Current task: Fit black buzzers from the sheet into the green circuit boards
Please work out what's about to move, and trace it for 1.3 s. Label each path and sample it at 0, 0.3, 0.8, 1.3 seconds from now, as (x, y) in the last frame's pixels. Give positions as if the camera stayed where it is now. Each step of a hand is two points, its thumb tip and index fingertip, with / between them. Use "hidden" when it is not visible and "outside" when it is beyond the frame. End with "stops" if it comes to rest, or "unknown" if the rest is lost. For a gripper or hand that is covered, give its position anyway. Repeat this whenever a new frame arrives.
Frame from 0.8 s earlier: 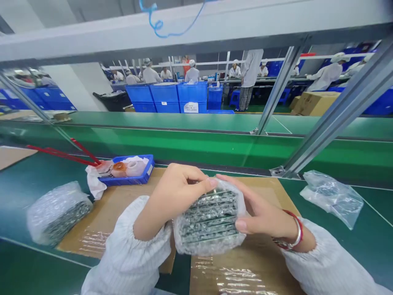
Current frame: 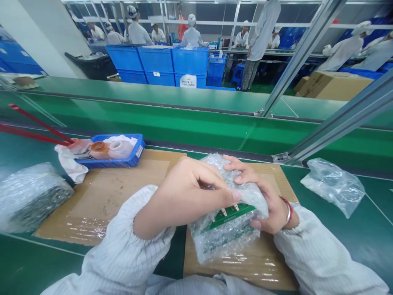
bubble-wrapped stack of green circuit boards: (224, 211) (224, 209) (214, 188) (203, 184)
left hand: (238, 196)/(235, 208) (235, 193)/(232, 209) (222, 183)/(212, 195) (206, 180)/(205, 167)
right hand: (251, 227)/(234, 184) (247, 225)/(235, 185) (227, 205)/(226, 179) (212, 198)/(209, 179)

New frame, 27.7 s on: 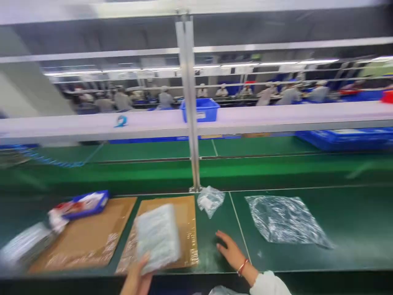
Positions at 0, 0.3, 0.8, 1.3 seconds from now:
bubble-wrapped stack of green circuit boards: hidden (200, 225) (212, 226) (166, 210)
right hand: (216, 246)/(213, 235) (222, 226)/(206, 210) (227, 224)/(211, 216) (176, 208)/(172, 199)

